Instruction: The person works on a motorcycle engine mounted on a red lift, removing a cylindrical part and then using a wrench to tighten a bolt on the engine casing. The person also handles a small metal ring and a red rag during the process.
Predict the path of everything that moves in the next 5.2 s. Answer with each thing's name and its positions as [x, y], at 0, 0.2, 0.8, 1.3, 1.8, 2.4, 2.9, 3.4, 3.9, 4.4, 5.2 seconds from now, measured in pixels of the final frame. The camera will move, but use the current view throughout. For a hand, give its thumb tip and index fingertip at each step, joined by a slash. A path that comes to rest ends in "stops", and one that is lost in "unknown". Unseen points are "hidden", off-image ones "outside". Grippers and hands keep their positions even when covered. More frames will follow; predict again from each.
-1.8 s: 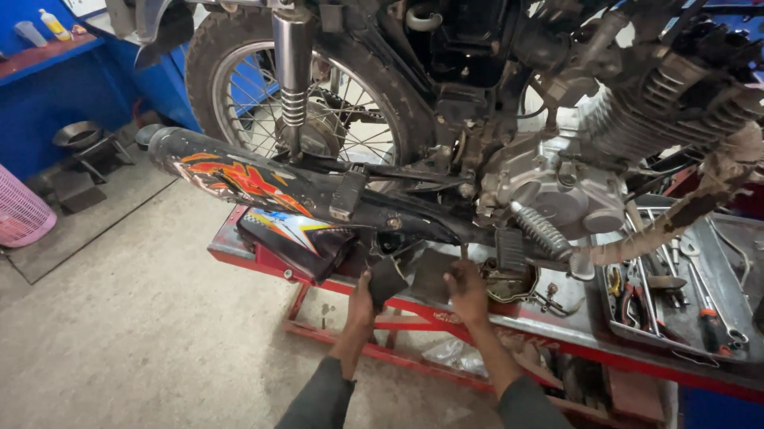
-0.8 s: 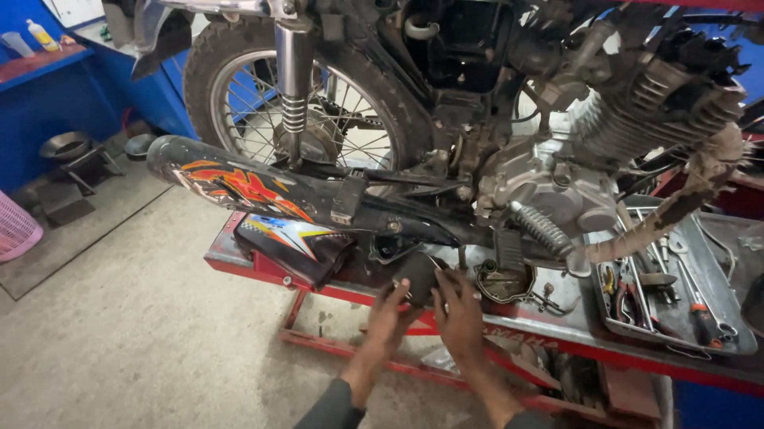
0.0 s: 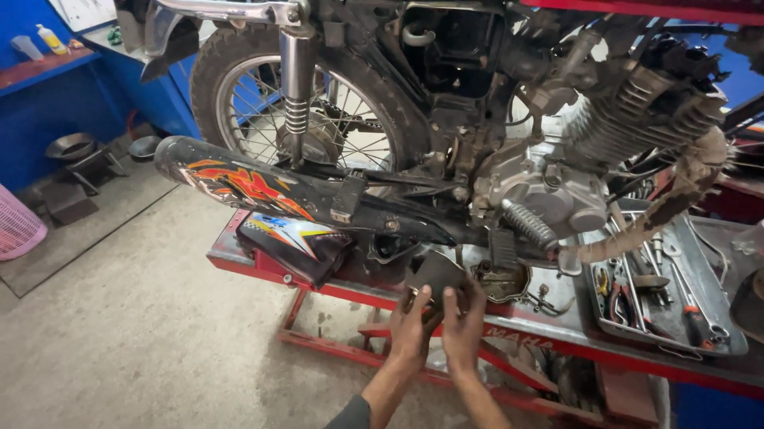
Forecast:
dark gray inner foam sleeve: [437, 280] [445, 283] [473, 289] [468, 296] [445, 298] [442, 295] [431, 294] [411, 275] [412, 260] stops
cylindrical metal filter core: [434, 284] [442, 288] [471, 297] [464, 304] [450, 308] [447, 303] [436, 302] [411, 277] [408, 266] stops
left hand: [427, 289]/[428, 281] [433, 294]/[433, 288] [435, 305]/[430, 311] [426, 276]/[410, 300] [453, 310]/[467, 315] [449, 312]/[460, 318] [435, 309]/[446, 321] [418, 287]/[410, 279] [430, 285]/[395, 249] [422, 285]/[398, 250] [420, 286]/[396, 253]
right hand: [452, 291]/[465, 277] [460, 289]/[471, 280] [458, 269]/[430, 247] [440, 288]/[415, 259] [485, 255]/[468, 231] [503, 243]/[471, 227] [495, 243]/[456, 235] [439, 274]/[435, 259] [433, 269]/[434, 244] [436, 270]/[434, 247] [421, 266]/[428, 258]

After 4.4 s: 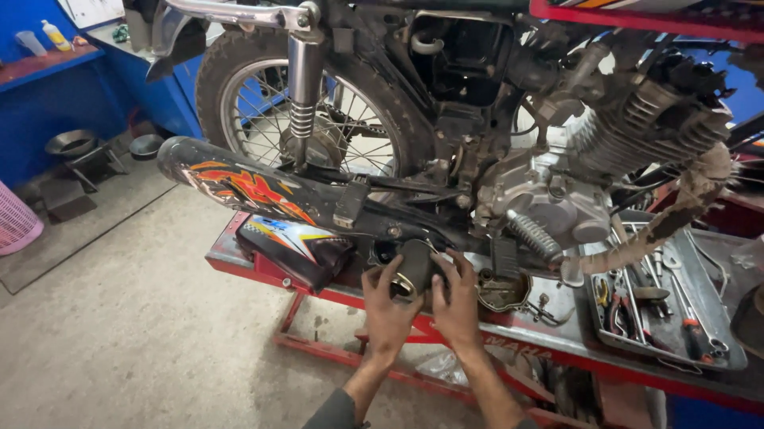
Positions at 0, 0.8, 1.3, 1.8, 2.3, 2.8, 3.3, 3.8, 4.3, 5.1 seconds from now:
dark gray inner foam sleeve: [413, 266] [411, 262] [404, 266] [397, 270] [390, 271] [396, 275] [398, 273] [398, 273] [400, 285] [411, 339]
cylindrical metal filter core: [408, 275] [405, 272] [400, 277] [391, 280] [384, 279] [389, 281] [396, 281] [396, 282] [401, 293] [419, 348]
left hand: [422, 290]/[398, 254] [419, 291]/[397, 257] [412, 294]/[394, 263] [407, 295]/[382, 264] [399, 293]/[373, 267] [402, 291]/[377, 269] [399, 276]/[382, 274] [400, 276]/[391, 275] [408, 289]/[394, 279] [429, 294]/[429, 308]
right hand: [436, 275]/[435, 251] [421, 270]/[429, 263] [416, 275]/[420, 267] [406, 282]/[416, 274] [402, 295]/[410, 276] [413, 296]/[419, 282] [402, 303]/[412, 271] [411, 293]/[410, 272] [422, 307]/[417, 281] [439, 330]/[430, 321]

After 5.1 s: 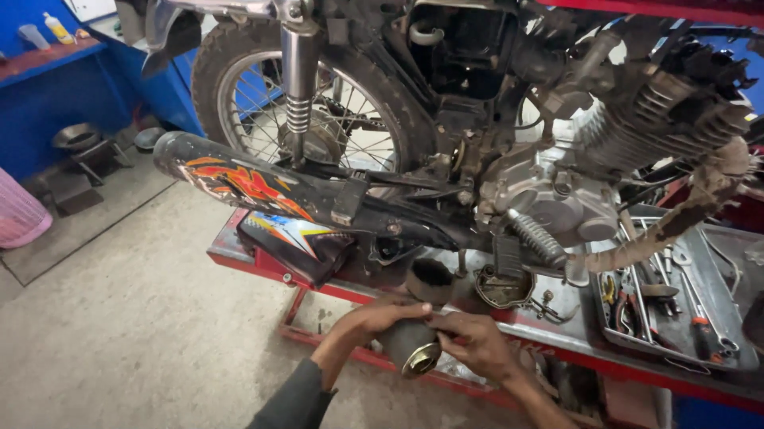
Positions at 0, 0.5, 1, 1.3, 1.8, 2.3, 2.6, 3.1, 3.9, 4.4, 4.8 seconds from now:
dark gray inner foam sleeve: [408, 344] [414, 349] [417, 374] [419, 364] [417, 367] [423, 370] [418, 377] [416, 383] [436, 386] [438, 380] [434, 369]
cylindrical metal filter core: [417, 354] [425, 362] [424, 390] [426, 377] [423, 382] [428, 383] [420, 394] [424, 399] [446, 400] [452, 393] [449, 383]
left hand: [427, 299]/[428, 312] [425, 304]/[415, 324] [434, 335]/[427, 345] [430, 321]/[433, 330] [436, 330]/[417, 345] [435, 329]/[422, 341] [435, 338]/[434, 348] [434, 344]/[435, 356] [446, 346]/[445, 355] [444, 336]/[443, 344] [435, 325]/[436, 335]
right hand: [438, 335]/[429, 325] [450, 347]/[441, 337] [448, 367]/[447, 366] [453, 357]/[442, 353] [439, 365]/[440, 362] [446, 365]/[449, 359] [443, 383]/[453, 375] [443, 375]/[439, 358] [476, 390]/[459, 381] [467, 386]/[456, 370] [461, 391]/[460, 373]

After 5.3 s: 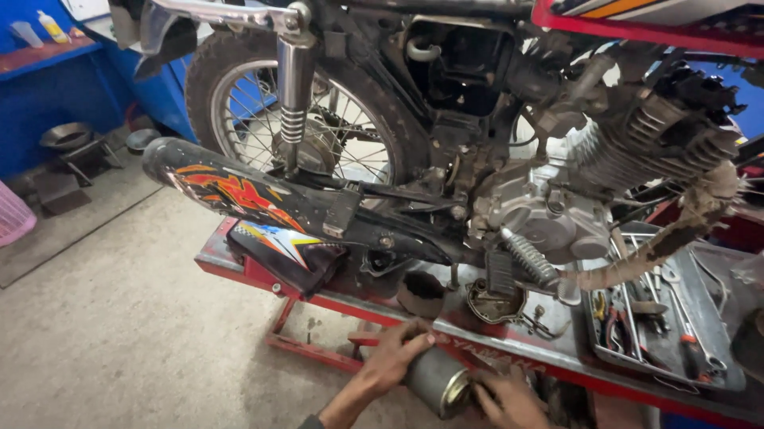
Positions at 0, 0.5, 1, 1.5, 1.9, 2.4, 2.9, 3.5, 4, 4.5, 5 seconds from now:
dark gray inner foam sleeve: [434, 378] [441, 363] [444, 361] [445, 337] [431, 344] [425, 342] [425, 346] [454, 331] [440, 349] stops
cylindrical metal filter core: [450, 389] [460, 372] [464, 367] [460, 346] [437, 360] [432, 357] [431, 363] [458, 350] [453, 366] stops
left hand: [434, 338]/[434, 343] [436, 321]/[432, 329] [442, 324]/[444, 333] [429, 313]/[434, 298] [415, 306]/[431, 318] [415, 299]/[411, 309] [422, 306]/[420, 315] [451, 290]/[451, 288] [437, 324]/[450, 309] [419, 307]/[436, 298] [438, 303]/[458, 306]
right hand: [478, 390]/[467, 378] [480, 363]/[467, 373] [488, 361]/[500, 386] [481, 351]/[468, 361] [469, 359]/[458, 362] [453, 344]/[454, 330] [458, 345]/[446, 331] [497, 347]/[486, 333] [478, 363]/[476, 354] [476, 359]/[473, 354] [467, 358]/[474, 343]

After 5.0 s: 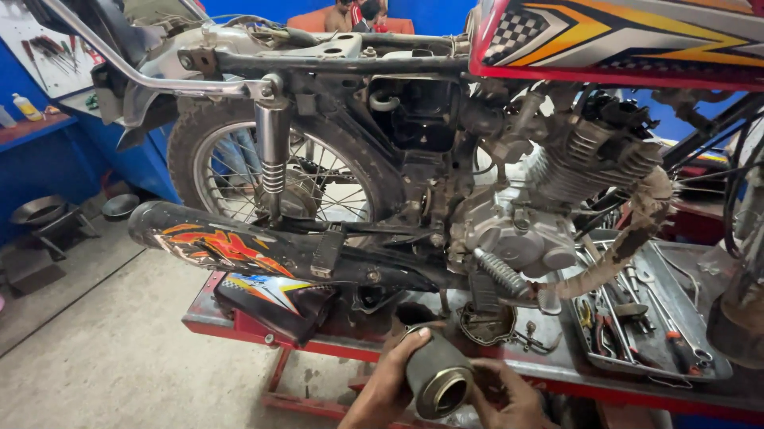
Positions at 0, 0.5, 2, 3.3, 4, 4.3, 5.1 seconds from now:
dark gray inner foam sleeve: [436, 372] [439, 381] [446, 337] [453, 376] [458, 349] [450, 346] [445, 334]
cylindrical metal filter core: [445, 389] [447, 399] [457, 351] [476, 384] [431, 339] [426, 339] [409, 323]
left hand: [426, 330]/[445, 330] [442, 346]/[453, 341] [441, 304]/[445, 305] [441, 337]/[446, 336] [447, 341]/[440, 320] [441, 339]/[433, 321] [416, 311]/[413, 304]
right hand: [463, 382]/[468, 366] [472, 379]/[458, 354] [500, 358]/[482, 335] [489, 361]/[492, 388] [463, 347]/[483, 391] [454, 345]/[473, 389] [435, 346]/[465, 361]

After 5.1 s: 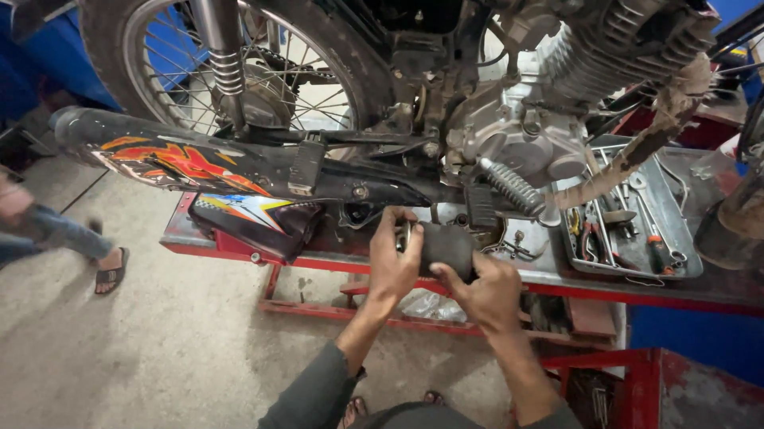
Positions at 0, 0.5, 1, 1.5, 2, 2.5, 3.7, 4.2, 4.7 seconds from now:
dark gray inner foam sleeve: [445, 250] [440, 258] [440, 250] [454, 255] [458, 261] [457, 259] [455, 275] [433, 243] [425, 244]
cylindrical metal filter core: [407, 240] [408, 252] [400, 249] [412, 248] [419, 259] [416, 257] [378, 281] [375, 279] [370, 273]
left hand: [414, 227]/[411, 220] [416, 228]/[417, 225] [407, 237]/[407, 234] [429, 249]/[409, 222] [427, 246]/[414, 234] [406, 244]/[403, 235] [355, 269]/[363, 279] [357, 270]/[361, 284] [350, 270]/[354, 284]
right hand: [435, 263]/[465, 276] [457, 254]/[453, 275] [452, 243]/[468, 264] [486, 229]/[474, 260] [477, 239]/[475, 264] [478, 234]/[475, 260] [458, 273]/[469, 271] [423, 248]/[426, 240] [421, 257]/[425, 238]

